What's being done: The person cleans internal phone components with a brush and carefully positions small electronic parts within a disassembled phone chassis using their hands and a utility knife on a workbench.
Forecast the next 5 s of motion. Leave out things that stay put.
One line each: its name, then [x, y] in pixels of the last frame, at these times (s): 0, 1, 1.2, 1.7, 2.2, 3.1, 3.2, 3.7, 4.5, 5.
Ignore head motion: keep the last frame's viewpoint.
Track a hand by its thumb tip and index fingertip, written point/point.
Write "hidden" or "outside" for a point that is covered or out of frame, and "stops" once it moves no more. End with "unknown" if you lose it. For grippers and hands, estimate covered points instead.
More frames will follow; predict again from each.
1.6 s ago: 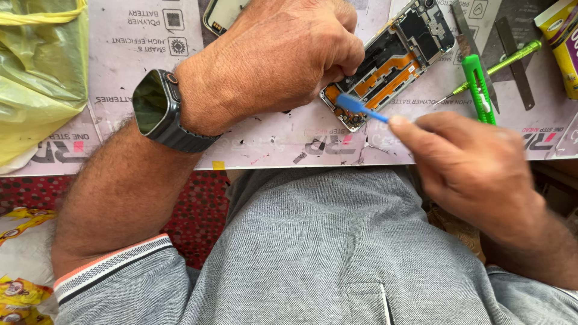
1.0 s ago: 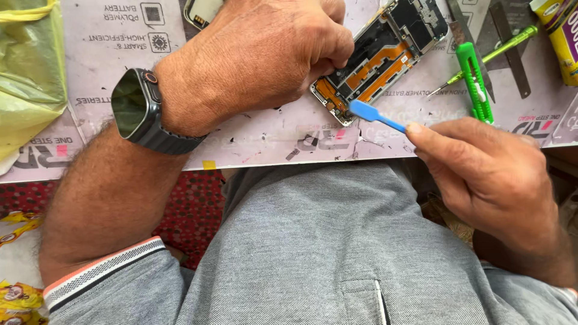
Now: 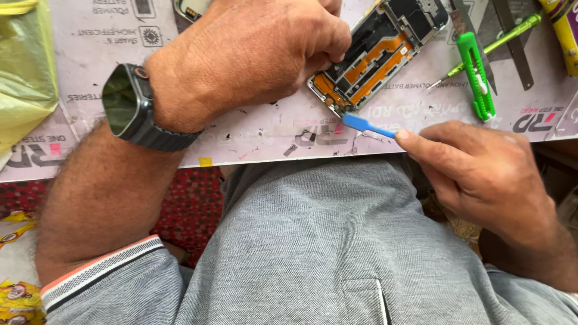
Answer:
blue toothbrush: [391, 135] [370, 120] [358, 116] [361, 104] [353, 102] [361, 93] [363, 92] [378, 89] [349, 91] [351, 91]
left hand: [326, 54]/[328, 55] [326, 60]/[320, 58] [307, 67]/[315, 69] [316, 54]/[321, 51] [316, 54]/[321, 48] [314, 48]/[323, 43] [315, 49]/[316, 47] [334, 51]/[337, 42] [325, 53]/[325, 47] [325, 53]/[325, 43]
right hand: [418, 154]/[397, 132] [397, 144]/[383, 126] [390, 139]/[369, 116] [388, 128]/[370, 107] [381, 128]/[365, 104] [392, 120]/[370, 98] [399, 120]/[378, 97] [398, 108]/[385, 91] [376, 114]/[362, 96] [379, 115]/[362, 93]

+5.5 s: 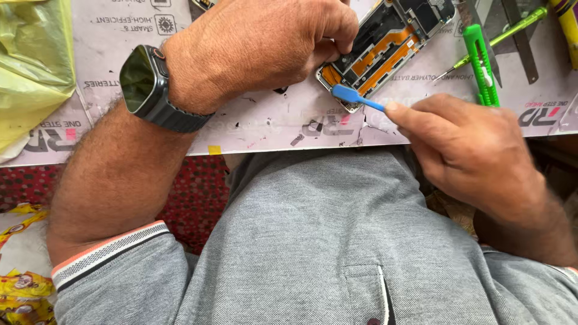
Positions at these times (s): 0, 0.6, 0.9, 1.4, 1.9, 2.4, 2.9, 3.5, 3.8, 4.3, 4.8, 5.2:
blue toothbrush: [381, 107] [396, 121] [392, 118] [391, 122] [391, 120] [405, 118] [413, 116] [397, 121] [389, 116] [376, 115] [399, 118] [386, 124]
left hand: [342, 54]/[346, 46] [339, 54]/[343, 46] [337, 52]/[339, 46] [336, 59]/[340, 46] [342, 51]/[342, 44] [343, 52]/[340, 45] [342, 53]/[342, 47] [337, 59]/[341, 51] [337, 61]/[341, 50] [341, 63]/[344, 51] [339, 65]/[342, 54] [336, 64]/[340, 53]
right hand: [410, 130]/[393, 108] [426, 144]/[405, 120] [425, 144]/[407, 123] [424, 147]/[405, 123] [420, 142]/[405, 121] [432, 137]/[415, 117] [436, 137]/[422, 115] [425, 140]/[406, 119] [415, 136]/[395, 113] [404, 139]/[389, 117] [421, 137]/[405, 116] [410, 142]/[396, 120]

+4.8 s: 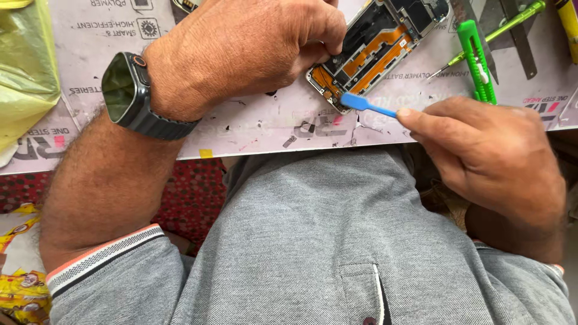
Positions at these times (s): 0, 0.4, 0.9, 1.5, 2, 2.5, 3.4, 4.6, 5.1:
blue toothbrush: [393, 114] [380, 119] [360, 108] [369, 114] [353, 98] [388, 101] [399, 114] [402, 133] [439, 131]
left hand: [330, 61]/[334, 49] [328, 60]/[332, 48] [327, 58]/[332, 47] [328, 62]/[333, 51] [330, 58]/[334, 49] [326, 60]/[329, 53] [321, 71]/[323, 70] [329, 59]/[327, 49] [321, 66]/[327, 56]
right hand: [416, 133]/[399, 111] [404, 138]/[390, 115] [391, 130]/[375, 110] [394, 131]/[378, 110] [387, 120]/[366, 100] [414, 128]/[401, 101] [413, 134]/[408, 109] [411, 148]/[411, 127] [445, 144]/[455, 123]

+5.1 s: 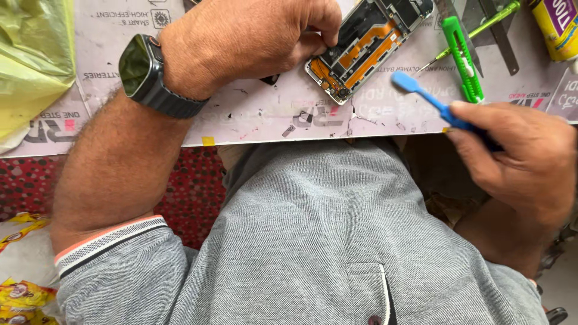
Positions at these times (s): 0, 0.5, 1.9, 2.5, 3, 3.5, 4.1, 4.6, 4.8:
blue toothbrush: [444, 111] [457, 77] [465, 73] [466, 44] stops
small black phone speaker module: [270, 79] [270, 79] [270, 79] [270, 79] [270, 79] [270, 79] [268, 43] [296, 60] [319, 81]
left hand: [326, 49]/[331, 39] [329, 47]/[334, 39] [331, 52]/[341, 41] [331, 49]/[335, 41] [338, 49]/[338, 41] [292, 69]/[259, 44] [256, 65]/[242, 4] [281, 77]/[269, 24] [309, 98]/[291, 38]
right hand: [450, 129]/[460, 106] [452, 98]/[469, 81] [470, 70]/[485, 60] [324, 69]/[340, 62] [337, 66]/[351, 65] [408, 69]/[421, 67] [407, 82]/[425, 74] [384, 98]/[406, 78] [372, 101]/[388, 56]

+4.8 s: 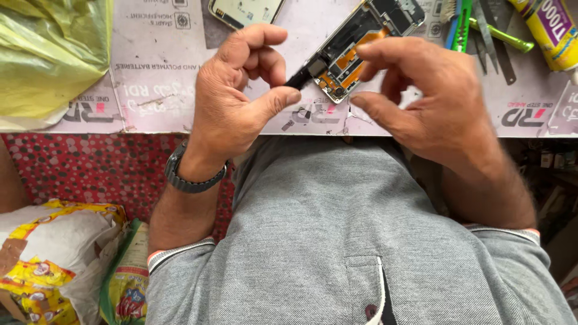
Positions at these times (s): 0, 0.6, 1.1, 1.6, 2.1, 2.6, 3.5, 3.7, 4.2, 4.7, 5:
small black phone speaker module: [305, 74] [323, 89] [338, 78] [349, 69] [352, 75] [357, 96] [368, 96] [368, 94] [366, 102] [357, 107] [348, 96]
left hand: [299, 94]/[281, 40] [306, 83]/[315, 62] [309, 89]/[303, 46] [321, 99]/[325, 87] [336, 100]/[329, 85] [313, 47]/[320, 42] [319, 56]/[322, 55] [319, 58]/[326, 57] [321, 66]/[328, 62] [324, 72]/[325, 64] [325, 75]/[325, 65]
right hand: [355, 93]/[364, 50] [340, 104]/[344, 84] [349, 90]/[365, 83] [346, 103]/[379, 59] [351, 103]/[362, 72] [358, 114]/[366, 92] [365, 113]/[376, 84] [364, 112]/[377, 83] [364, 113]/[372, 80] [362, 109]/[364, 93] [334, 90]/[341, 84]

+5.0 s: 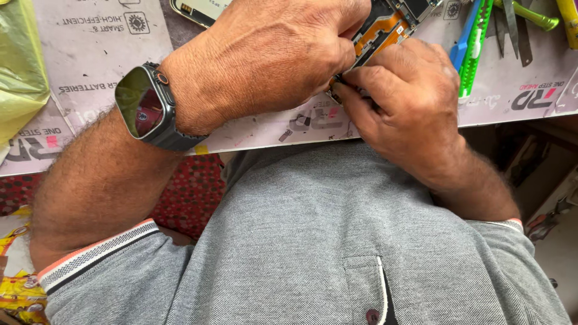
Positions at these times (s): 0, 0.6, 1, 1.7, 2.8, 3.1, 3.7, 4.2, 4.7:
small black phone speaker module: [359, 91] [358, 92] [356, 95] [368, 96] [357, 96] [356, 94] [370, 103] hidden hidden
left hand: [334, 67]/[334, 54] [338, 69]/[334, 58] [342, 65]/[333, 55] [327, 70]/[327, 60] [333, 68]/[340, 53] [337, 66]/[344, 51] [319, 64]/[332, 50] [312, 56]/[323, 48] [318, 65]/[334, 54]

